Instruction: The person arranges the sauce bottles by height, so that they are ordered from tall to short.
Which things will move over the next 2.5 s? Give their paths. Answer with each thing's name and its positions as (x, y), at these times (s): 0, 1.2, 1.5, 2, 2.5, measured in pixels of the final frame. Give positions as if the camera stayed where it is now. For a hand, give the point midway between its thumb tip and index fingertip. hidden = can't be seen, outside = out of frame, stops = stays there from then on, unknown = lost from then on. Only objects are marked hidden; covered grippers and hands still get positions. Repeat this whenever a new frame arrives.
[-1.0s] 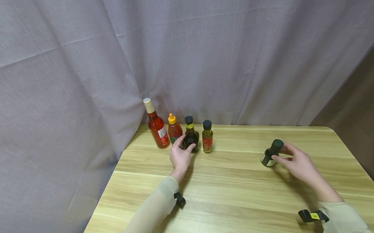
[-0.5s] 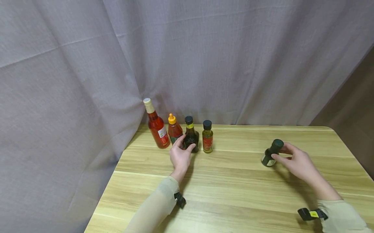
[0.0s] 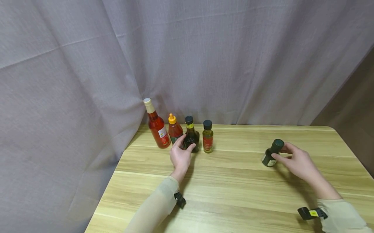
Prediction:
small dark green-capped bottle: (272, 154) (257, 152) (237, 146) (223, 143) (221, 143)
right hand: (278, 150) (262, 148) (244, 142) (229, 139) (227, 139)

